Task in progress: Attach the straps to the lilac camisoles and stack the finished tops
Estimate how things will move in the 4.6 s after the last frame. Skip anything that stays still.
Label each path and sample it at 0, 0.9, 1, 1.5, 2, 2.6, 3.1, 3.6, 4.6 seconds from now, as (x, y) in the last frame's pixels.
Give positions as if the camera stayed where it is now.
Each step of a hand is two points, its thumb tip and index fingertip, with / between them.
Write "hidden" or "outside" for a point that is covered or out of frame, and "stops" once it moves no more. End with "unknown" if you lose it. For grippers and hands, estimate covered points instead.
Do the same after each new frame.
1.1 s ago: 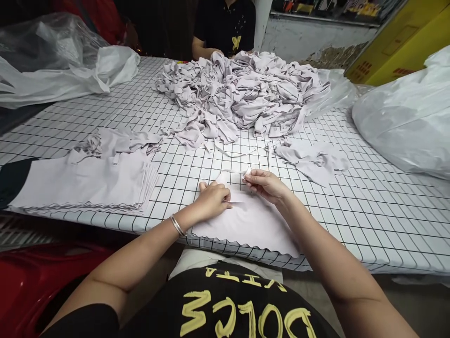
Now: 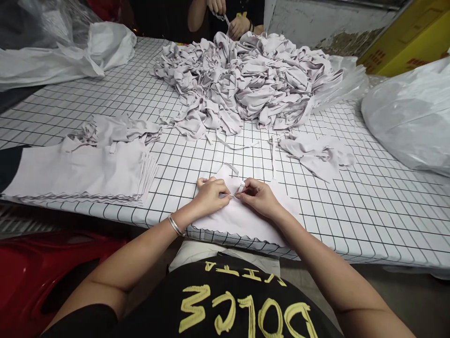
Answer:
lilac camisole with thin straps: (244, 217) (245, 217) (247, 217) (246, 214) (248, 210) (249, 211) (249, 211) (250, 211) (243, 202)
left hand: (231, 197)/(229, 200) (229, 200)/(227, 194) (227, 210)/(227, 197) (226, 254)/(240, 228) (209, 220)/(208, 198) (226, 250)/(237, 220) (227, 252)/(238, 220) (219, 225)/(223, 202) (297, 262)/(313, 239)
right hand: (237, 196)/(242, 193) (229, 180)/(233, 178) (229, 174)/(235, 171) (220, 168)/(228, 165) (231, 150)/(235, 149) (227, 151)/(230, 153) (235, 149)/(233, 151) (225, 151)/(223, 146) (285, 144)/(289, 148)

